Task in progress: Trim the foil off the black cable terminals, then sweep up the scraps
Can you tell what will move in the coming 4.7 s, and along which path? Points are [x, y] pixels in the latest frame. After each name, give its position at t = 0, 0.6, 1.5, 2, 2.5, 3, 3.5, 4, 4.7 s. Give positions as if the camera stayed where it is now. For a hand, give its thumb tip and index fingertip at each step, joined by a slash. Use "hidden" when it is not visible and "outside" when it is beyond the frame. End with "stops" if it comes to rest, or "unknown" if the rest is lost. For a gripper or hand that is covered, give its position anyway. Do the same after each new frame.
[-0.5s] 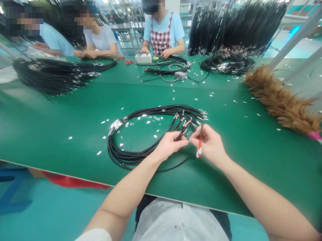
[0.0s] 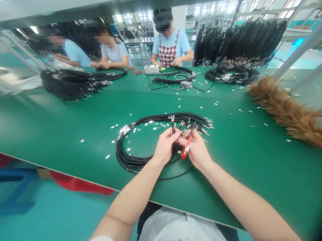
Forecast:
red-handled scissors: [188, 145] [190, 147] [203, 155] [200, 158] [204, 154] [204, 138] [201, 140] [204, 139] [205, 147]
left hand: [180, 132]/[179, 134] [183, 134]/[180, 136] [184, 135]/[180, 139] [184, 136]/[180, 140] [185, 136]/[185, 139] [191, 142]/[188, 143] [189, 140]/[187, 144] [190, 142]/[185, 144] [190, 144]/[185, 149]
right hand: [179, 140]/[187, 136] [178, 146]/[187, 141] [191, 146]/[193, 154] [189, 151]/[188, 159] [195, 144]/[193, 149] [192, 135]/[197, 128] [189, 135]/[195, 130] [192, 134]/[198, 130] [193, 141]/[195, 139]

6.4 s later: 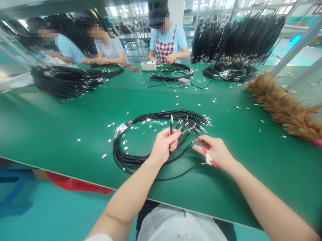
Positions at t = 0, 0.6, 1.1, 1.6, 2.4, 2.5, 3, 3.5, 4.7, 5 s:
red-handled scissors: [205, 149] [196, 147] [205, 165] [208, 159] [194, 161] [196, 158] [209, 155] [206, 151] [189, 144] [188, 143]
left hand: [182, 133]/[180, 134] [194, 147]/[189, 150] [198, 158]/[193, 161] [195, 154]/[191, 157] [197, 160]/[187, 157] [196, 156]/[188, 156] [194, 152]/[192, 155] [186, 137]/[185, 139] [181, 133]/[180, 134] [181, 136]/[181, 139]
right hand: [193, 145]/[196, 144] [195, 149]/[194, 153] [204, 160]/[204, 162] [200, 157]/[203, 155] [198, 162]/[200, 168] [198, 159]/[199, 165] [197, 156]/[204, 148] [192, 149]/[201, 145] [178, 142]/[188, 137] [180, 139]/[186, 137]

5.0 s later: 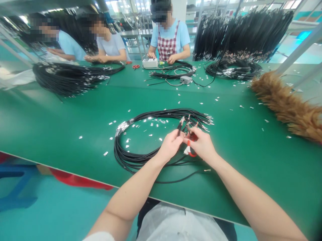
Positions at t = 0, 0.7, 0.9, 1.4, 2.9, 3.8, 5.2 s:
red-handled scissors: [191, 143] [204, 153] [205, 153] [214, 132] [202, 134] [199, 137] [199, 147]
left hand: [184, 136]/[184, 139] [182, 137]/[179, 139] [184, 136]/[179, 139] [188, 137]/[185, 134] [188, 138]/[184, 140] [185, 138]/[182, 141] [183, 132]/[179, 134]
right hand: [182, 139]/[189, 137] [191, 152]/[191, 157] [195, 148]/[191, 157] [201, 130]/[204, 124] [191, 131]/[195, 127] [188, 132]/[194, 130] [186, 145]/[193, 141]

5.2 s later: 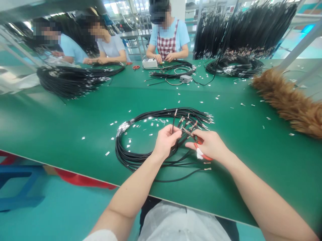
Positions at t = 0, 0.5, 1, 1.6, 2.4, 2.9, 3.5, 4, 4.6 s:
red-handled scissors: [199, 145] [199, 146] [204, 145] [192, 149] [202, 150] [203, 138] [188, 141] [209, 136] [197, 155]
left hand: [182, 131]/[179, 133] [184, 134]/[180, 135] [181, 130]/[178, 133] [186, 150]/[187, 149] [193, 144]/[187, 146] [185, 134]/[183, 136] [178, 128]/[176, 129] [183, 133]/[179, 136] [181, 130]/[179, 135]
right hand: [186, 144]/[193, 140] [185, 143]/[192, 141] [192, 139]/[196, 137] [193, 150]/[192, 154] [197, 148]/[199, 151] [189, 131]/[199, 129] [175, 139]/[184, 134] [194, 129]/[196, 129] [184, 142]/[185, 154]

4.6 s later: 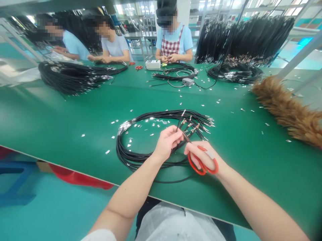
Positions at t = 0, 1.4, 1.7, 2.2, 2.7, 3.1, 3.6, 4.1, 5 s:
red-handled scissors: [199, 157] [205, 136] [202, 136] [202, 139] [205, 140] [201, 147] [196, 149] [200, 148] [216, 155]
left hand: [183, 132]/[181, 137] [193, 141]/[190, 142] [193, 140]/[189, 145] [190, 140]/[185, 141] [190, 140]/[188, 142] [187, 135]/[182, 136] [187, 137]/[183, 137] [185, 134]/[181, 136] [199, 159]/[195, 159]
right hand: [187, 144]/[187, 156] [193, 133]/[197, 127] [191, 135]/[193, 129] [191, 135]/[193, 130] [195, 135]/[194, 133] [190, 145]/[199, 141] [186, 144]/[197, 144] [189, 145]/[197, 143] [201, 156]/[203, 154]

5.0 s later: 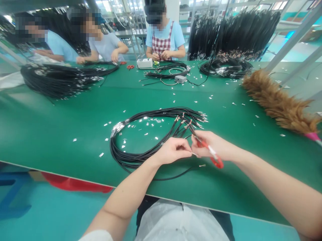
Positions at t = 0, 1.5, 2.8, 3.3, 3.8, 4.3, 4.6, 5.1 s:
red-handled scissors: [208, 149] [186, 140] [196, 155] [196, 155] [197, 131] [189, 133] [193, 133] [197, 133]
left hand: [193, 154]/[189, 154] [177, 130]/[176, 132] [178, 131]/[177, 136] [180, 132]/[178, 136] [184, 136]/[180, 136] [183, 134]/[181, 137] [182, 133]/[179, 136] [183, 136]/[181, 142]
right hand: [194, 151]/[196, 149] [172, 139]/[180, 134] [184, 145]/[185, 155] [186, 143]/[186, 154] [186, 129]/[190, 122] [183, 132]/[182, 127] [183, 130]/[186, 125] [184, 133]/[189, 129]

